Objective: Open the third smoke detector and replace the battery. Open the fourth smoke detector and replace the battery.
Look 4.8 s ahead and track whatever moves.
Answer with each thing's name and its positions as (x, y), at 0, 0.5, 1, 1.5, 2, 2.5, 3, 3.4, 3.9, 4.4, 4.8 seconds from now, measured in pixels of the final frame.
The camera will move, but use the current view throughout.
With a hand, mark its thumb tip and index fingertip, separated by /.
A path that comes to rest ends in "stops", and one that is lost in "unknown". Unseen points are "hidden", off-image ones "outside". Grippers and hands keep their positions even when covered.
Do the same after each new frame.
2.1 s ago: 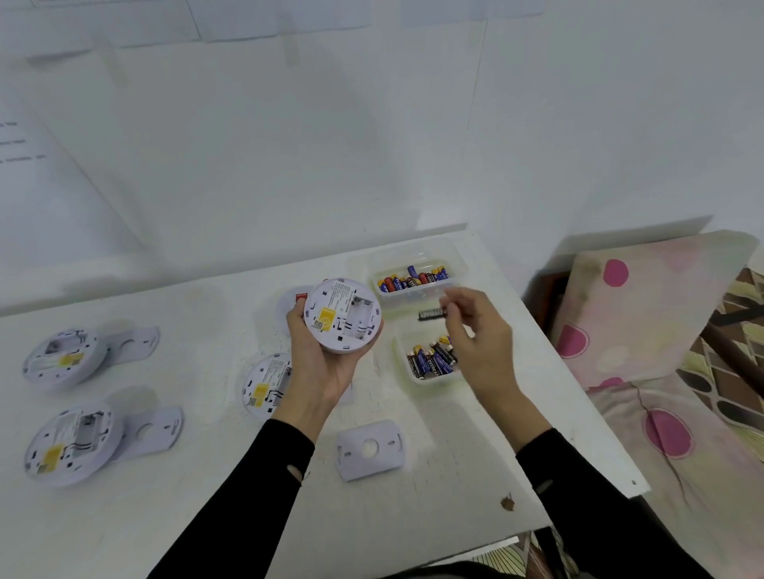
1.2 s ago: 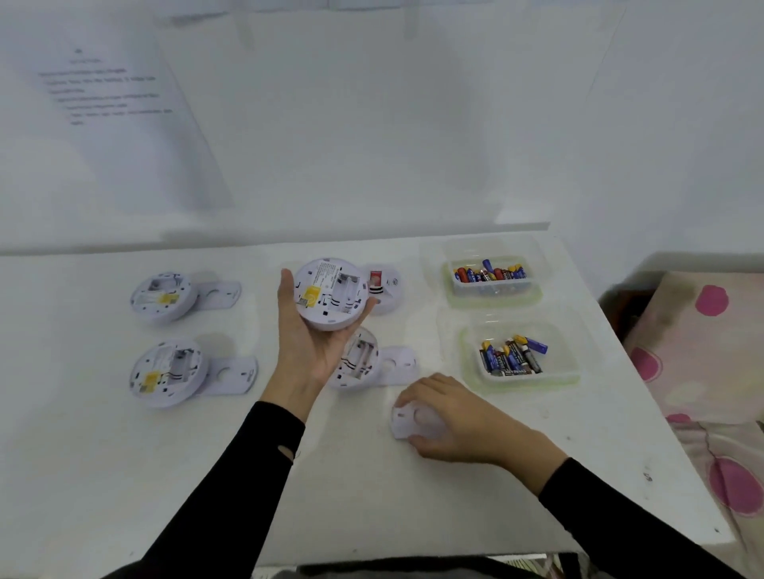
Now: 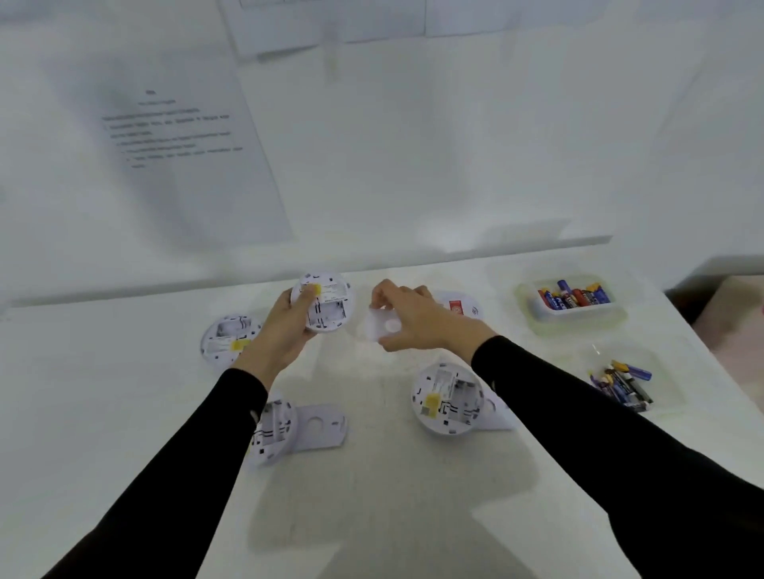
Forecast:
round white smoke detector: (323, 302) (345, 319) stops
round white smoke detector: (458, 309) (458, 309) (458, 309) (461, 309) (535, 314) (546, 335) (543, 339) (542, 337) (534, 341) (496, 321) (527, 341)
white mounting plate: hidden hidden hidden hidden (536, 312) (570, 336) (561, 340) (558, 337) (542, 344) (556, 457) (561, 471)
black AA battery: hidden hidden hidden hidden hidden hidden hidden hidden hidden (511, 332) (541, 353)
black AA battery: hidden hidden hidden hidden hidden hidden hidden hidden hidden (502, 325) (533, 346)
left hand: (314, 286)/(321, 289) (329, 303)/(329, 310) (350, 292)/(340, 288) (485, 330)/(449, 283) (491, 287)/(539, 280) (506, 303)/(547, 296) (502, 311)/(548, 301) (505, 308)/(550, 300) (504, 310)/(540, 302) (473, 300)/(494, 289) (498, 313)/(532, 306)
right hand: (382, 345)/(376, 309) (397, 338)/(386, 300) (416, 295)/(412, 275) (513, 290)/(491, 293) (528, 338)/(531, 278) (558, 360)/(553, 301) (552, 369)/(542, 305) (562, 383)/(552, 312) (548, 383)/(539, 315) (574, 492)/(540, 423) (588, 442)/(576, 418)

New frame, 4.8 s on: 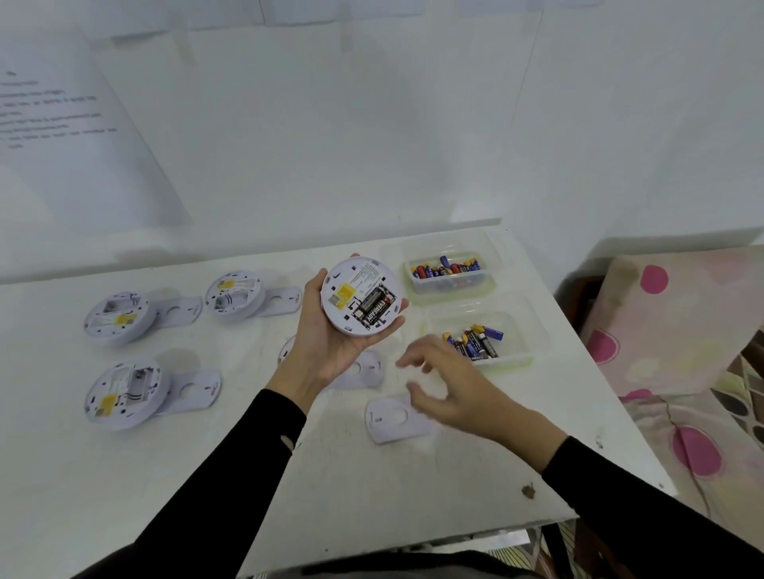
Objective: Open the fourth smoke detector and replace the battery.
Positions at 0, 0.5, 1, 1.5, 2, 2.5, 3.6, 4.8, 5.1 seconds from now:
round white smoke detector: (361, 296) (380, 293) (389, 289) (396, 283) (399, 284) (405, 284) (395, 284) (303, 283) (306, 265)
white mounting plate: (398, 418) (398, 418) (398, 418) (398, 418) (398, 418) (398, 418) (398, 418) (376, 342) (365, 285)
black AA battery: (378, 308) (396, 311) (404, 304) (474, 326) hidden hidden hidden hidden hidden
black AA battery: (371, 302) (388, 302) (395, 298) (402, 290) (406, 292) (413, 291) (471, 278) hidden hidden
left hand: (334, 271)/(373, 267) (347, 268)/(379, 256) (357, 268)/(384, 256) (361, 264)/(394, 253) (365, 263)/(396, 251) (371, 263)/(401, 250) (365, 264)/(403, 267) (280, 268)/(310, 269) (302, 252)/(308, 261)
right hand: (409, 384)/(400, 363) (419, 296)/(409, 297) (408, 288)/(421, 291) (464, 311)/(460, 314) (433, 276)/(420, 280) (409, 313)/(422, 274) (479, 276)/(473, 263) (382, 361)/(371, 328) (369, 295)/(362, 272)

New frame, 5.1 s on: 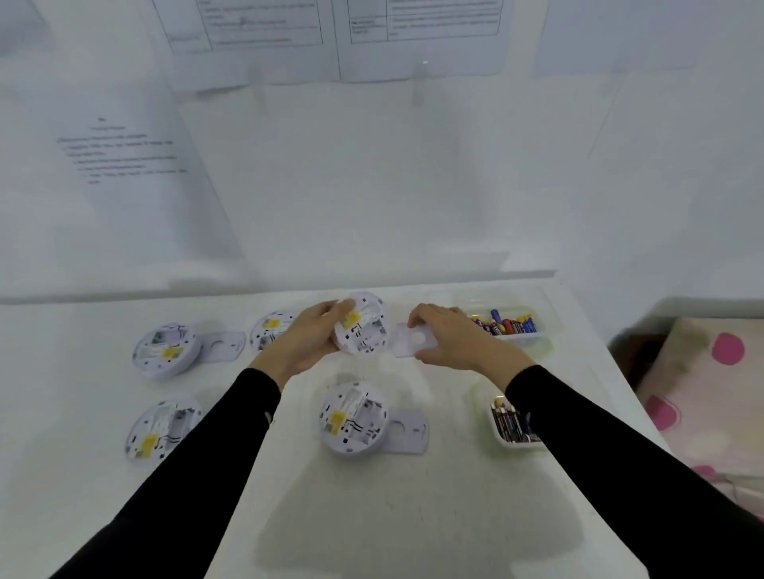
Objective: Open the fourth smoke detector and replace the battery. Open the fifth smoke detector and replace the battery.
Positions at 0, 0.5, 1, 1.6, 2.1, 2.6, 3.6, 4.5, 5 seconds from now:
round white smoke detector: (362, 324) (372, 320) (373, 321) (374, 335) stops
round white smoke detector: (353, 419) (353, 419) (353, 419) (353, 416) (364, 401) (409, 346) (412, 331) (427, 338) (409, 335)
white mounting plate: (405, 431) (405, 431) (405, 431) (400, 428) (412, 461) stops
black Eveready AA battery: hidden hidden hidden hidden hidden hidden (419, 349) (434, 343) (416, 343)
left hand: (353, 301)/(356, 309) (364, 300)/(358, 315) (365, 303)/(352, 326) (383, 451)/(328, 385) (377, 420)/(352, 374) (420, 394)/(397, 313) (372, 316)/(394, 301) (390, 313)/(414, 304) (376, 316)/(399, 302)
right hand: (418, 351)/(411, 325) (409, 342)/(407, 323) (407, 344)/(407, 320) (399, 449)/(394, 405) (429, 426)/(418, 399) (493, 325)/(492, 316) (414, 367)/(416, 363) (406, 359)/(437, 325) (490, 312)/(510, 317)

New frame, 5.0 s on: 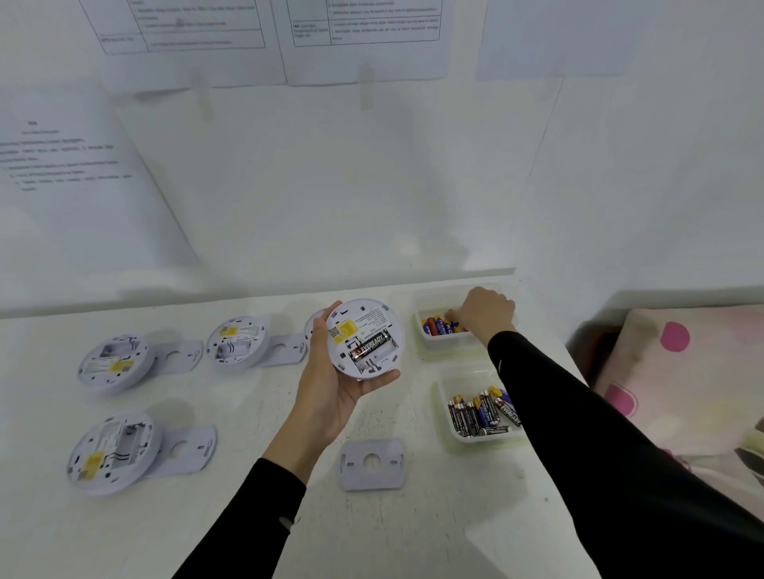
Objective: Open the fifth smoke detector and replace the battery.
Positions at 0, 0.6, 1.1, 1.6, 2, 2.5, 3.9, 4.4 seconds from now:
round white smoke detector: (363, 338) (357, 334) (362, 329) (347, 324) (310, 358) (314, 380) (327, 366) (336, 352)
white mounting plate: (371, 463) (371, 463) (371, 463) (371, 463) (371, 468) (343, 389) (328, 363) (338, 350)
black Eveready AA battery: (370, 345) (364, 341) (370, 335) (354, 330) (313, 366) (305, 395) hidden hidden
blue and yellow AA battery: hidden (442, 277) (378, 345) (360, 339) (320, 376) (316, 407) hidden hidden
left hand: (328, 320)/(353, 305) (324, 318)/(342, 306) (331, 316)/(341, 300) (310, 310)/(326, 295) (266, 341)/(298, 330) (271, 361)/(315, 351) (293, 356)/(306, 339) (309, 343)/(320, 331)
right hand: (450, 311)/(470, 315) (447, 281)/(436, 277) (390, 325)/(397, 328) (381, 351)/(378, 321) (367, 499)/(359, 441) (332, 413)/(343, 364) (346, 358)/(336, 347) (350, 349)/(329, 335)

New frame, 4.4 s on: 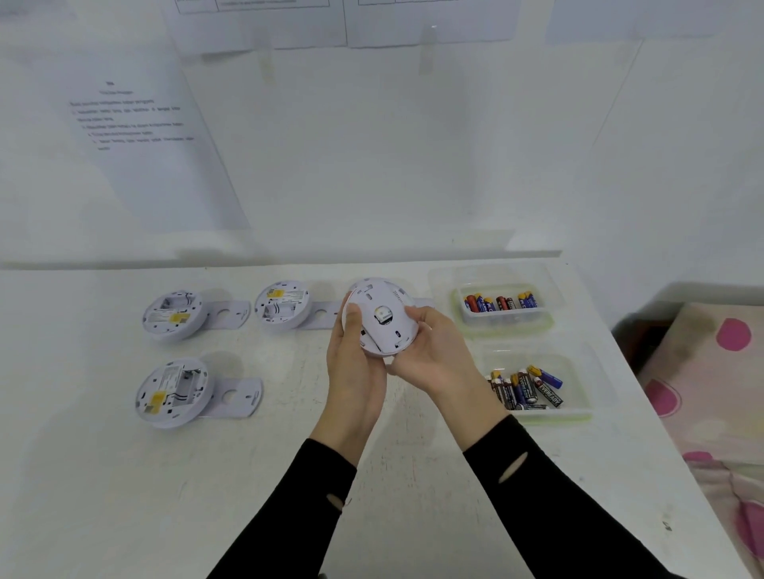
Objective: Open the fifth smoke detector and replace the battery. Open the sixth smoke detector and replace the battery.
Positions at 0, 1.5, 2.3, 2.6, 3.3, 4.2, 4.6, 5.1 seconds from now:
round white smoke detector: (381, 316) (376, 377) (380, 391) stops
round white smoke detector: (174, 393) (174, 393) (174, 393) (175, 391) (318, 349) (434, 303) (429, 295) (427, 291)
white mounting plate: (235, 398) (235, 398) (235, 398) (232, 400) (364, 458) (448, 450) stops
blue and yellow AA battery: hidden hidden hidden hidden hidden hidden (490, 304) (442, 294)
left hand: (356, 306)/(365, 297) (350, 389)/(343, 379) (222, 385)/(200, 375) (212, 412)/(143, 376) (335, 396)/(307, 319) (433, 334)/(433, 264) (425, 322)/(428, 257) (432, 299)/(412, 256)
right hand: (395, 314)/(375, 300) (395, 342)/(388, 329) (286, 378)/(268, 376) (217, 421)/(227, 380) (365, 486)/(360, 445) (507, 291)/(491, 286) (491, 300)/(493, 302) (451, 283)/(461, 283)

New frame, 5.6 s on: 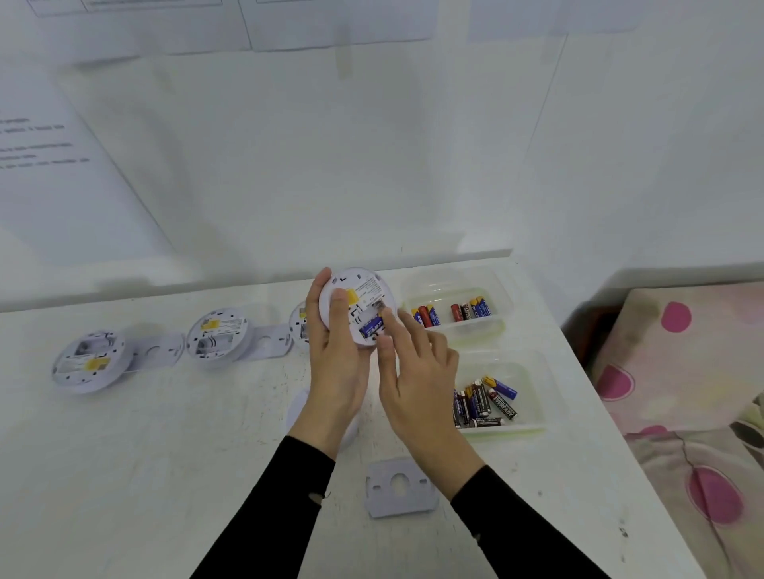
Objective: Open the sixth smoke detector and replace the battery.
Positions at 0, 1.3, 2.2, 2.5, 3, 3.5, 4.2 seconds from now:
round white smoke detector: (357, 307) (356, 315) (335, 326) (327, 357) (318, 382) (323, 367) (326, 349)
white mounting plate: (400, 486) (400, 486) (400, 486) (396, 492) (361, 394) (326, 367) (329, 344)
blue and yellow AA battery: (372, 326) hidden (346, 342) (340, 369) (328, 403) hidden hidden
blue and yellow AA battery: hidden (376, 323) (340, 331) (334, 358) (316, 391) hidden hidden
left hand: (342, 296)/(334, 272) (327, 306)/(333, 286) (303, 305)/(322, 290) (289, 334)/(319, 316) (279, 354)/(316, 331) (288, 348)/(305, 321) (296, 341)/(305, 323)
right hand: (386, 335)/(385, 313) (351, 344)/(347, 334) (360, 425)/(376, 382) (393, 519)/(377, 455) (350, 413)/(363, 361) (305, 382)/(327, 332) (352, 340)/(354, 346)

